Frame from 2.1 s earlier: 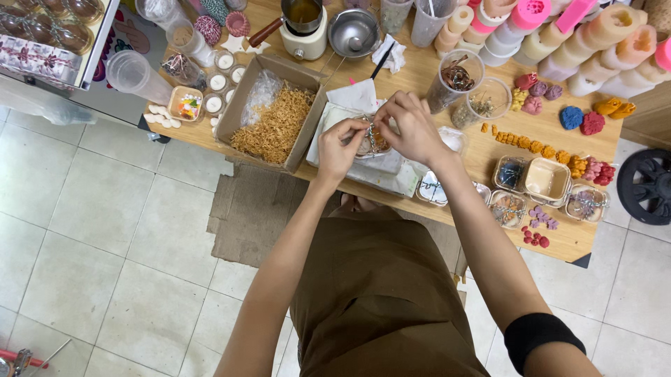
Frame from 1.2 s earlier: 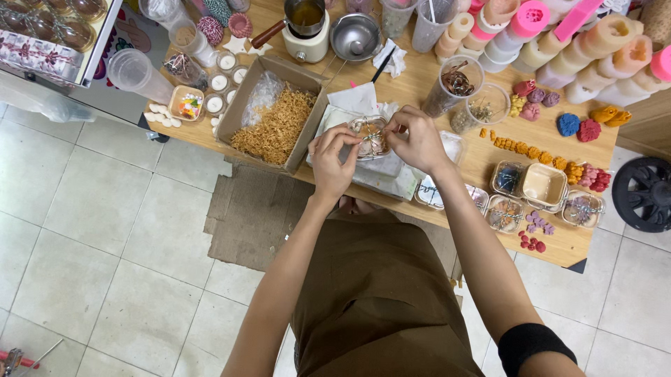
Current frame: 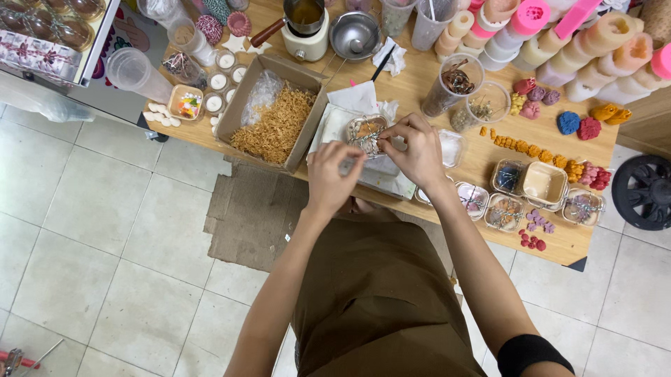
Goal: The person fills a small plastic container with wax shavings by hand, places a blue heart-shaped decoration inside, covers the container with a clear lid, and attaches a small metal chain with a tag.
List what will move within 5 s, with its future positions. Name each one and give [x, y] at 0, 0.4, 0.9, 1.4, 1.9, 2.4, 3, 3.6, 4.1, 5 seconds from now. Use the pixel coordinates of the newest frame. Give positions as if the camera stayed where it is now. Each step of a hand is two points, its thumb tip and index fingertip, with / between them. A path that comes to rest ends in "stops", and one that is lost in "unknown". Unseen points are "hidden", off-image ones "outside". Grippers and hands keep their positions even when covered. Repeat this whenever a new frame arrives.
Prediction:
lidded gift box with orange candle, tied with twine: [367, 136] [367, 135] [370, 136] [367, 137] [400, 143] [502, 161] [476, 159] [474, 158] [473, 160] [471, 164]
left hand: [364, 159]/[358, 157] [377, 138]/[350, 119] [376, 140]/[344, 118] [379, 147]/[342, 117] [358, 157]/[323, 127] [349, 178]/[324, 151] [353, 186]/[327, 157] [348, 186]/[327, 159] [348, 186]/[327, 159] [333, 186]/[321, 168]
right hand: [383, 144]/[383, 136] [381, 146]/[384, 138] [388, 159]/[397, 124] [383, 166]/[365, 110] [402, 170]/[393, 109] [492, 190]/[509, 138] [470, 179]/[477, 140] [473, 180]/[476, 141] [473, 182]/[473, 143] [453, 136]/[469, 137]

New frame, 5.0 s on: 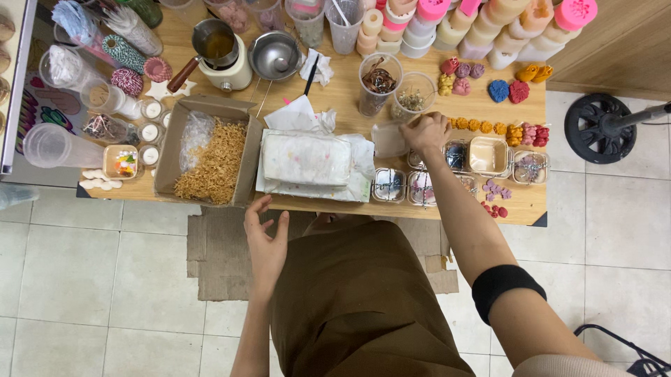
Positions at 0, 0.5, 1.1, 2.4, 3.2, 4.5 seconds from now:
clear square plastic lid: [389, 139] [436, 160] [430, 173] stops
small open tan square container: [488, 155] [487, 155] [486, 155] [289, 171] hidden [287, 172]
left hand: [285, 213]/[269, 198] [292, 213]/[278, 197] [293, 213]/[279, 197] [204, 200]/[199, 182] [195, 170]/[181, 156] [196, 170]/[191, 159]
right hand: [401, 128]/[417, 125] [443, 145]/[453, 140] [484, 180]/[486, 133] [310, 197]/[289, 137] [239, 183]/[211, 138] [220, 128]/[211, 122]

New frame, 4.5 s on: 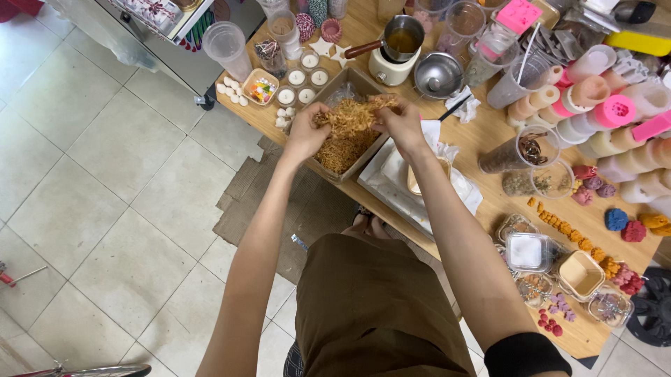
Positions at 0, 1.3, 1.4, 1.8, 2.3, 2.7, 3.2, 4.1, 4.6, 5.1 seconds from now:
large clump of golden shavings: [359, 114] [445, 51] [455, 46] [401, 138] [440, 173] hidden hidden hidden [448, 218] [441, 170]
left hand: [329, 127]/[331, 116] [316, 136]/[335, 116] [324, 141]/[338, 119] [384, 108]/[416, 110] [426, 155]/[457, 154] [456, 178]/[472, 156] [475, 201]/[499, 200] [466, 194]/[500, 207] [436, 178]/[461, 184] [434, 146]/[452, 149]
right hand: [377, 107]/[370, 96] [455, 50]/[460, 30] [465, 46]/[469, 27] [418, 141]/[415, 118] [454, 169]/[463, 129] [466, 181]/[481, 143] [481, 198]/[474, 171] [465, 213]/[460, 178] [483, 212]/[471, 173] [452, 176]/[456, 165]

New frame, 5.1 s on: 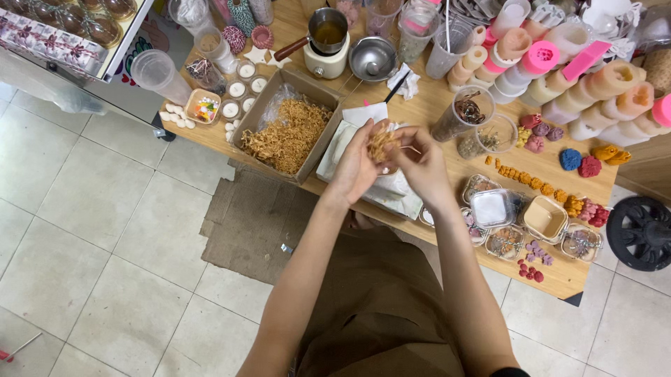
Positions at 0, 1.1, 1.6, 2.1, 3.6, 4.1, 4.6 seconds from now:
large clump of golden shavings: [382, 145] [382, 145] [384, 147] [381, 153] [378, 157] stops
left hand: [369, 124]/[390, 123] [374, 148]/[372, 138] [369, 154]/[372, 138] [368, 162]/[364, 150] [373, 180]/[370, 149] [376, 184]/[368, 149] [303, 138]/[305, 119]
right hand: [391, 148]/[393, 136] [395, 152]/[392, 136] [395, 151]/[396, 135] [387, 159]/[388, 133] [399, 164]/[390, 157] [392, 169]/[386, 158] [395, 162]/[388, 151]

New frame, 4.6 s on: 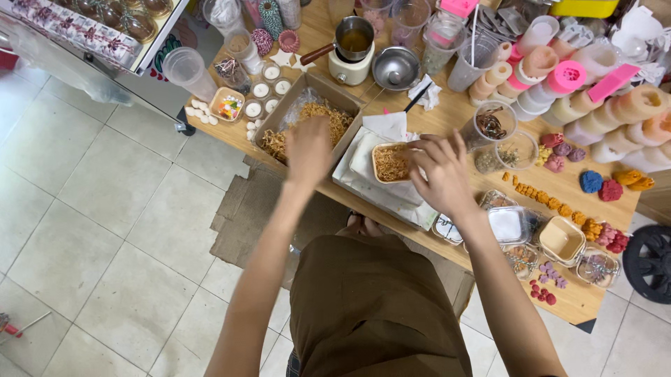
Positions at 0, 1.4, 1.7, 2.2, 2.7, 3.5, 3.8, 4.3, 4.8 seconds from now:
small clump of golden shavings: hidden [365, 131] [395, 130] [395, 150] [396, 155] [399, 158] [392, 157] [395, 157] [399, 157]
left hand: [321, 137]/[325, 119] [365, 143]/[366, 123] [394, 140]/[384, 127] [391, 148]/[382, 131] [393, 154]/[392, 144] [389, 177]/[390, 158] [392, 184]/[386, 163] [387, 166]/[387, 153] [385, 164]/[386, 162]
right hand: [413, 167]/[407, 156] [372, 132]/[372, 119] [404, 140]/[413, 138] [419, 151]/[419, 144] [405, 158]/[405, 151] [418, 163]/[414, 150] [403, 167]/[399, 156] [416, 161]/[411, 146] [400, 161]/[393, 150]

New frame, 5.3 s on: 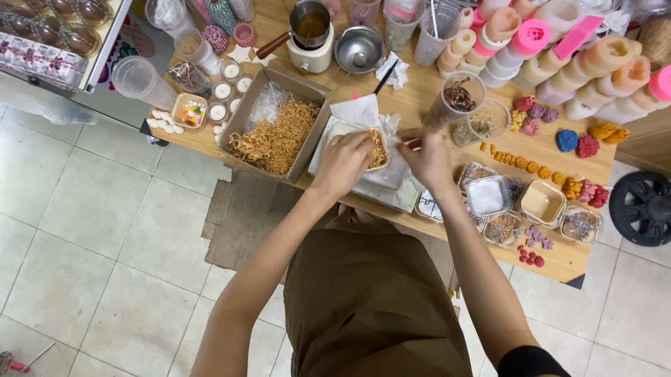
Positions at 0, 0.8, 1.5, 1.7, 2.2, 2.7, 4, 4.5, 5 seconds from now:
small open tan square container: [370, 150] [371, 152] [359, 150] [364, 152] [361, 151] [370, 151] [323, 196] [317, 185] [317, 185]
small clump of golden shavings: [375, 149] [371, 151] [359, 141] [359, 143] [361, 149] [369, 151] [325, 195] [317, 185] [317, 185]
blue heart-shaped wax decoration: [567, 140] [567, 140] [567, 140] [567, 140] [567, 140] [567, 140] [556, 136] [550, 140] [403, 162]
left hand: [367, 156]/[372, 141] [368, 160]/[367, 136] [359, 160]/[359, 162] [356, 160]/[356, 158] [351, 162]/[355, 149] [363, 170]/[350, 143] [340, 223]/[336, 201] [331, 223]/[328, 204] [351, 207]/[351, 195]
right hand: [399, 146]/[399, 134] [379, 152]/[379, 147] [373, 156]/[369, 152] [373, 156]/[365, 140] [373, 157]/[368, 149] [383, 148]/[381, 137] [561, 136]/[568, 136] [563, 142]/[547, 135] [418, 166]/[416, 158]

